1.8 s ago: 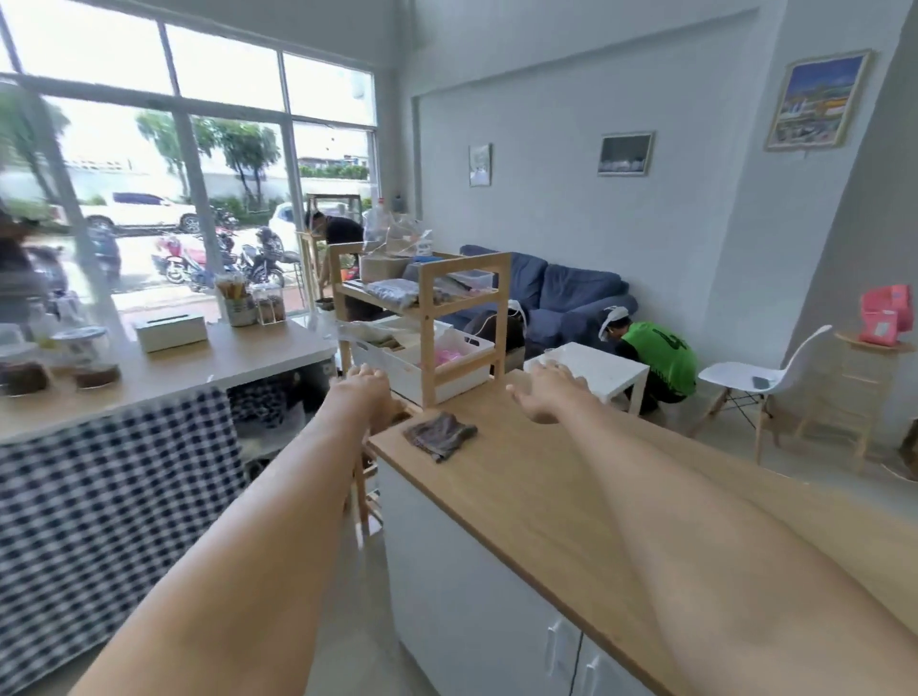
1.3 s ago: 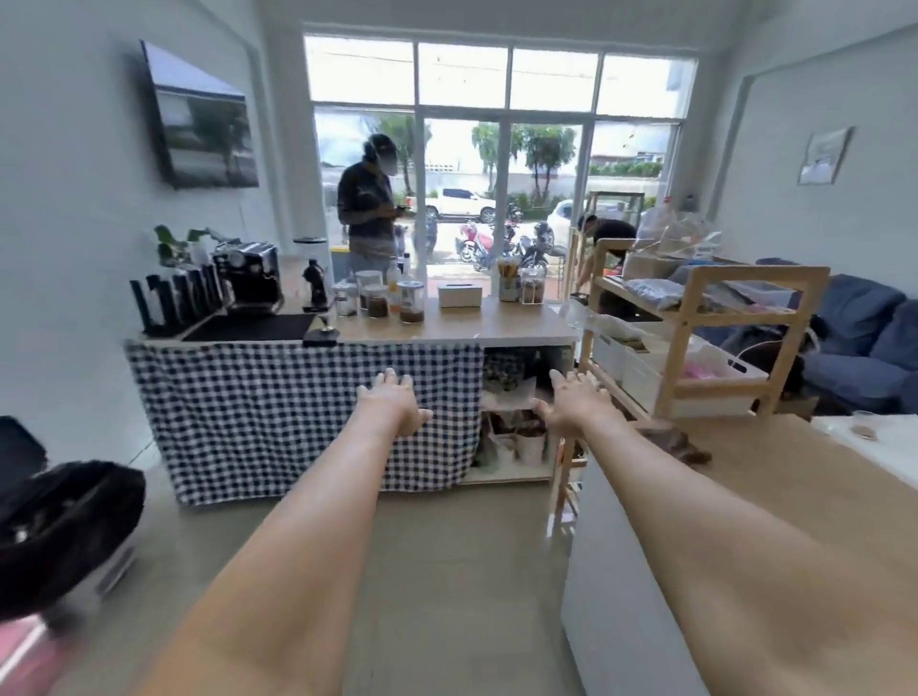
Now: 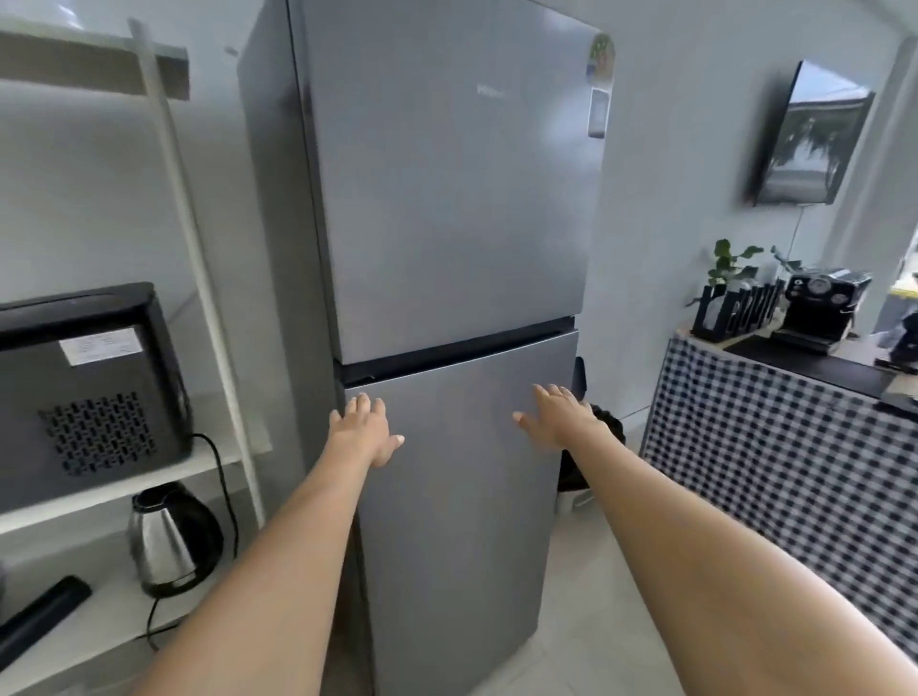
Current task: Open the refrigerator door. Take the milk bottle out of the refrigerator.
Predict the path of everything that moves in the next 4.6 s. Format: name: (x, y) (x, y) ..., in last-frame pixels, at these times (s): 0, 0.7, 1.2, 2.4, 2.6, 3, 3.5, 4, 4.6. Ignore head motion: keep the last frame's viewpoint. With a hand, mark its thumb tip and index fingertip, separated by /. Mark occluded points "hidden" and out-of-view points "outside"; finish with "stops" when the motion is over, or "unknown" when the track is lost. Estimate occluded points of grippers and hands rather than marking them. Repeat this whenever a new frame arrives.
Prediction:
gray lower refrigerator door: (459, 517) (459, 517) (463, 488) (501, 535) (520, 532) (606, 547) (661, 537) (656, 510) (660, 499)
left hand: (400, 431)/(373, 394) (358, 456)/(326, 437) (376, 447)/(345, 439) (423, 553)/(436, 508) (492, 576)/(510, 533) (700, 554)/(694, 500) (756, 439)/(754, 389) (675, 385)/(684, 345) (632, 363)/(647, 329)
right hand: (517, 411)/(538, 382) (384, 393)/(393, 368) (391, 388)/(393, 376) (510, 426)/(492, 412) (567, 436)/(553, 426) (781, 453)/(748, 440) (853, 431)/(862, 459) (761, 392)/(805, 377) (757, 380)/(808, 366)

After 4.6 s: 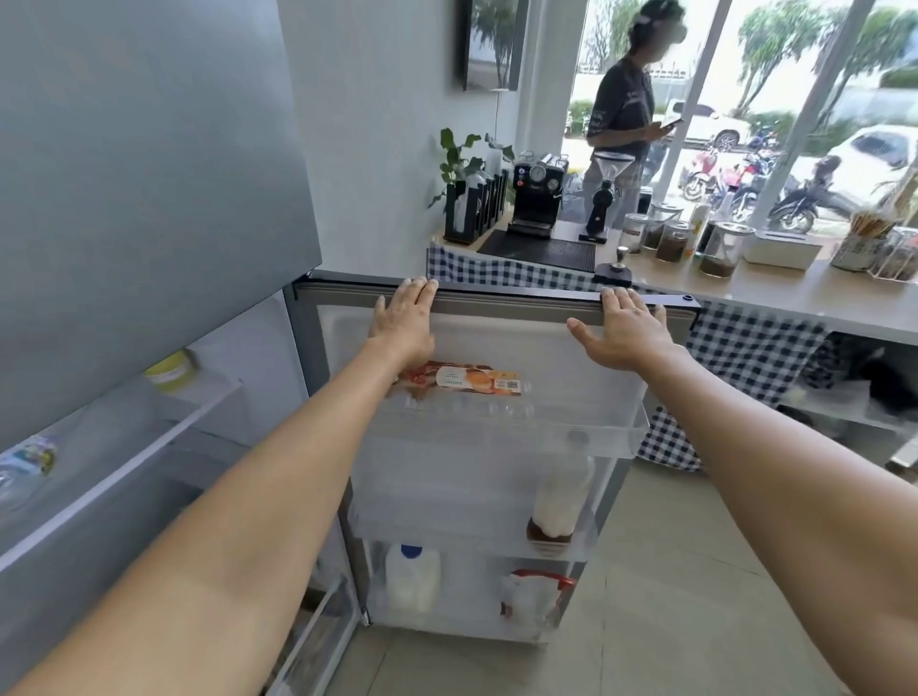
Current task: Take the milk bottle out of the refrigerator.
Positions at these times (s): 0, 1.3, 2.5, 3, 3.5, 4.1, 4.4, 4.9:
gray lower refrigerator door: (480, 459) (487, 414) stops
white plastic milk bottle: (412, 578) (412, 578) (412, 569) (426, 560) (440, 555) (434, 617) (435, 642) (441, 657)
blue bottle cap: (412, 550) (412, 550) (419, 535) (444, 521) (485, 522) (467, 563) (460, 566) (462, 558)
left hand: (421, 331)/(429, 274) (363, 626)/(350, 579) (390, 557)/(391, 566) (401, 557)/(407, 569) (395, 550)/(402, 561) (393, 624)/(393, 636) (397, 644)/(396, 668) (392, 670)/outside
right hand: (572, 320)/(609, 287) (482, 619)/(500, 569) (428, 541)/(412, 568) (445, 529)/(440, 545) (473, 531)/(464, 548) (459, 584)/(459, 616) (467, 594)/(465, 645) (482, 606)/(484, 685)

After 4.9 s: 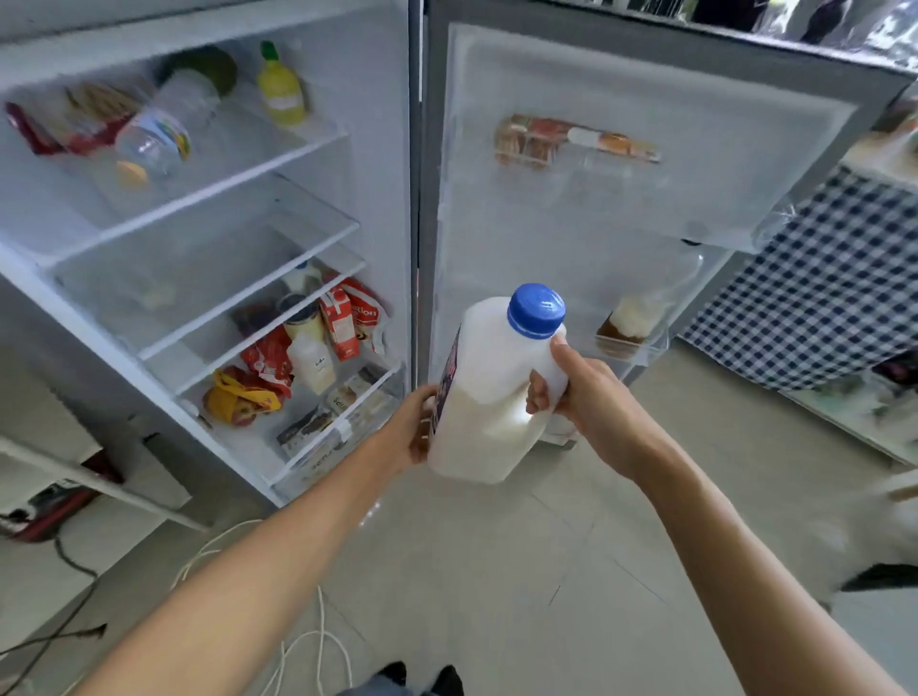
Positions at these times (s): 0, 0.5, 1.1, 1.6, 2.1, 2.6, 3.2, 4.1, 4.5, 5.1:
gray lower refrigerator door: (602, 237) (602, 237) (602, 237) (602, 237) (508, 271) (513, 276) (533, 340) (384, 393) (332, 365) (338, 355)
white plastic milk bottle: (492, 390) (543, 357) (797, 298) outside outside (881, 333) (845, 453) (562, 514) (509, 448) (498, 412)
blue bottle cap: (536, 310) (611, 238) (877, 180) outside outside outside (900, 356) (576, 375) (502, 328) (489, 294)
left hand: (445, 397)/(435, 424) (485, 360)/(479, 391) (705, 318)/(699, 339) (788, 265)/(779, 280) (846, 68)/(818, 19) (834, 91)/(808, 36) (825, 155)/(774, 131) (356, 280)/(275, 158) (156, 238)/(70, 116) (133, 225)/(38, 109)
right hand: (551, 336)/(534, 396) (627, 273)/(596, 335) outside/(909, 253) outside outside outside/(904, 316) outside/(889, 419) (614, 411)/(618, 437) (536, 353)/(577, 387) (520, 315)/(562, 342)

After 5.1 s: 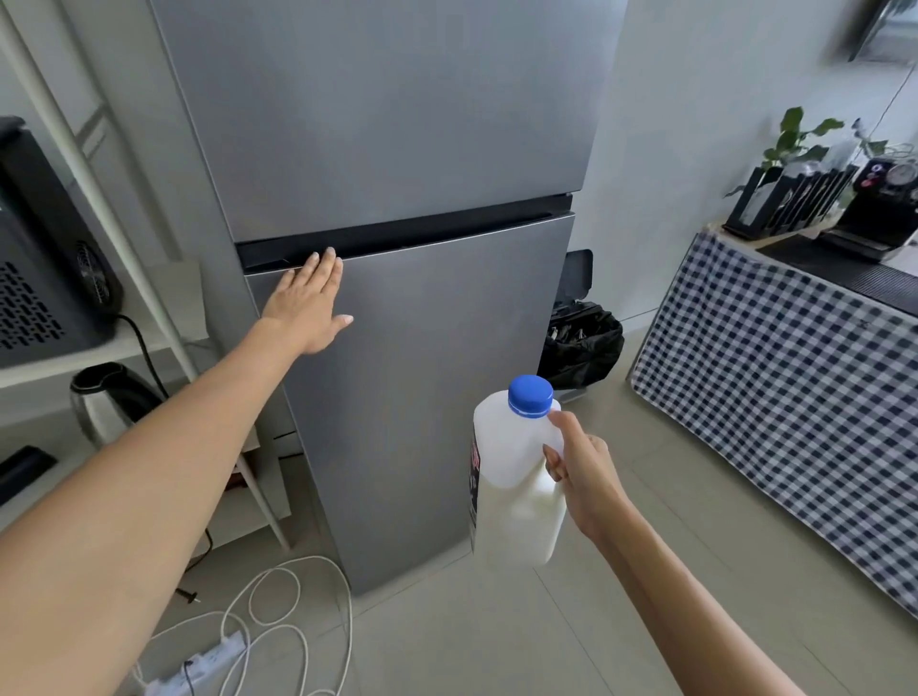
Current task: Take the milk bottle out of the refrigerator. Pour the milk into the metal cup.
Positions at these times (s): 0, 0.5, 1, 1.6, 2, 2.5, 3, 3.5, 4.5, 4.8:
white plastic milk bottle: (516, 478) (556, 482) (666, 568) outside hidden hidden hidden hidden hidden hidden
blue bottle cap: (531, 395) (587, 396) (734, 487) outside hidden hidden hidden hidden hidden hidden
left hand: (349, 312)/(333, 255) (474, 429)/(455, 411) (607, 560)/(584, 575) outside outside unknown
right hand: (546, 413)/(572, 440) (602, 424)/(608, 450) (748, 525)/(729, 541) outside unknown

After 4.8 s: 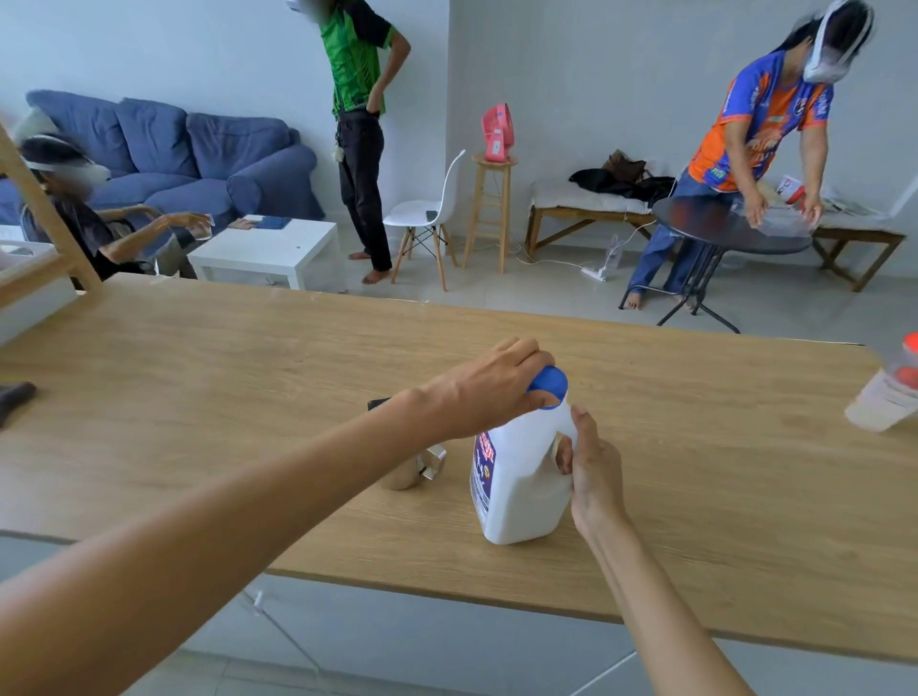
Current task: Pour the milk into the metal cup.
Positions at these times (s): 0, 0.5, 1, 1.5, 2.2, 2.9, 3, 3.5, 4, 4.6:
white plastic milk bottle: (522, 464) (523, 466) (523, 466) (524, 461) (509, 455) (508, 448) (511, 447) (511, 445) (512, 448) (518, 443)
blue bottle cap: (546, 385) (547, 382) (550, 383) (439, 362) (351, 483) stops
left hand: (552, 389)/(551, 357) (581, 392)/(556, 355) (540, 395)/(574, 355) (454, 383)/(457, 345) (364, 491)/(356, 464) (331, 458)/(320, 427) stops
right hand: (569, 407)/(579, 458) (571, 406)/(574, 464) (570, 406)/(577, 465) (570, 409)/(580, 465) (566, 410)/(564, 461) (495, 372)/(545, 405) (490, 372)/(541, 403) (460, 383)/(511, 397) (449, 390)/(504, 398) (451, 389)/(504, 395)

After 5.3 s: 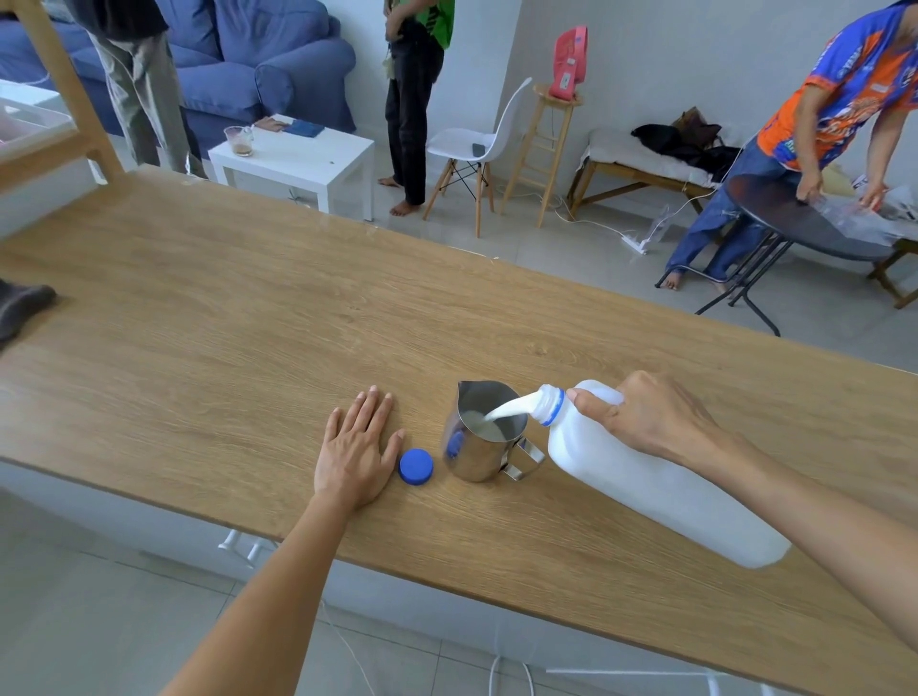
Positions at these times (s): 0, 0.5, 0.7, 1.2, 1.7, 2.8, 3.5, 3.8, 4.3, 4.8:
white plastic milk bottle: (660, 478) (662, 478) (663, 479) (667, 478) (667, 478) (673, 478) (673, 477) (673, 478) (670, 477) (642, 469)

